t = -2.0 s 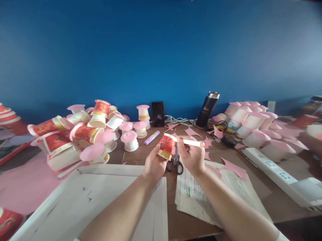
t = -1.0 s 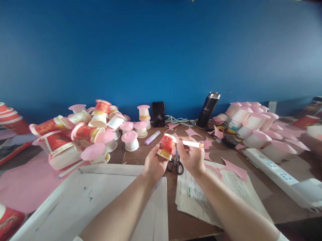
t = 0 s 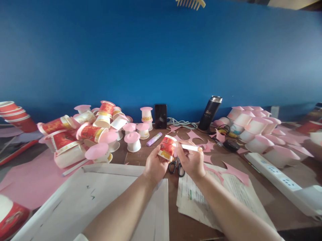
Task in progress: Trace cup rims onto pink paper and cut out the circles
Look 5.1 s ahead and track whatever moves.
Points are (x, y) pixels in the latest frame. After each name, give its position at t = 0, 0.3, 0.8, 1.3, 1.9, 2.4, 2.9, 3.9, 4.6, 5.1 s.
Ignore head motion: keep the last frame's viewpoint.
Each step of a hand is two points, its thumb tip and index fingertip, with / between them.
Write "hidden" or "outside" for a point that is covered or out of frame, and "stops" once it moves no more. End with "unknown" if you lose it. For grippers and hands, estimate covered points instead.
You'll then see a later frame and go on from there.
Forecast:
white glue stick with orange end: (191, 148) (191, 149) (188, 150) (188, 149) (197, 149) (193, 148) (191, 147) (191, 147) (193, 147) (195, 146)
left hand: (161, 145)/(166, 141) (163, 145)/(168, 141) (162, 146)/(166, 142) (162, 146)/(166, 143) (159, 144)/(162, 140) (162, 146)/(165, 143) (162, 146)/(166, 143) (162, 146)/(166, 143) (160, 145)/(164, 142) (153, 140)/(165, 139)
right hand: (179, 145)/(176, 145) (178, 146)/(175, 144) (177, 146)/(173, 145) (177, 146)/(174, 146) (182, 145)/(179, 141) (181, 144)/(177, 143) (179, 145)/(176, 145) (179, 145)/(176, 144) (180, 145)/(177, 144) (186, 138)/(185, 134)

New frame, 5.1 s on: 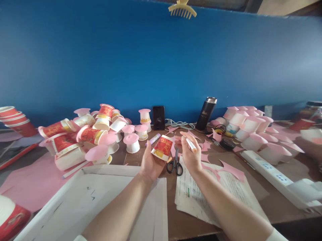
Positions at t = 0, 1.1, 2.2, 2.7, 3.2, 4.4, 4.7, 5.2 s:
white glue stick with orange end: (191, 145) (188, 152) (184, 150) (184, 150) (183, 150) (182, 151) (188, 151) (186, 149)
left hand: (151, 141)/(162, 139) (162, 145)/(163, 143) stops
right hand: (182, 138)/(181, 133) (178, 143)/(175, 134) (173, 145)/(172, 142) (173, 145)/(172, 143) (173, 146)/(171, 144) (171, 148)/(169, 147) (174, 146)/(172, 144) (175, 145)/(174, 143)

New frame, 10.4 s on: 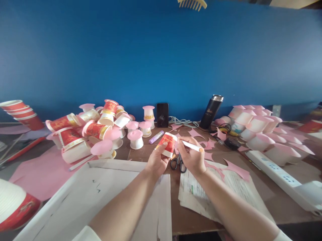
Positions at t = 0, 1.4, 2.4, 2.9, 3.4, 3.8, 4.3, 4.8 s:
red patterned paper cup: (168, 145) (167, 144) (164, 142) (165, 142) (178, 135) (177, 134) (177, 135) (173, 141)
white glue stick with orange end: (192, 146) (190, 146) (185, 143) (178, 145) (188, 141) (186, 141) (185, 141) (184, 147)
left hand: (166, 143)/(167, 141) (165, 142)/(165, 140) (160, 139)/(163, 137) (152, 136)/(168, 135) (168, 141)/(171, 140) (170, 148)/(167, 145) (169, 155)/(175, 153) (165, 154)/(171, 153)
right hand: (180, 142)/(178, 139) (178, 142)/(177, 141) (176, 140)/(178, 134) (170, 144)/(171, 137) (178, 140)/(186, 132) (177, 139)/(184, 131) (176, 141)/(185, 133) (176, 146)/(182, 137)

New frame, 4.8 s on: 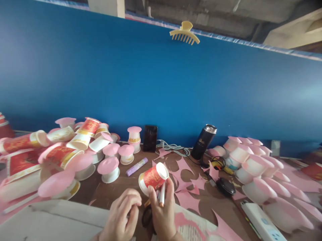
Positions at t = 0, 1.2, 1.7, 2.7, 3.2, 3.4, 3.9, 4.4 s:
red patterned paper cup: (153, 178) (146, 174) (141, 175) stops
white glue stick with orange end: (163, 194) (155, 188) (159, 185) (145, 189) stops
left hand: (134, 205)/(140, 206) (124, 183)/(125, 176) (125, 183)/(127, 176) (125, 187)/(129, 181) unknown
right hand: (152, 190)/(164, 177) (144, 189)/(155, 172) (158, 189)/(157, 173) (166, 160)/(167, 161) (173, 157)/(175, 158) (192, 141)/(191, 142) (146, 146)/(162, 137) (142, 144)/(160, 134)

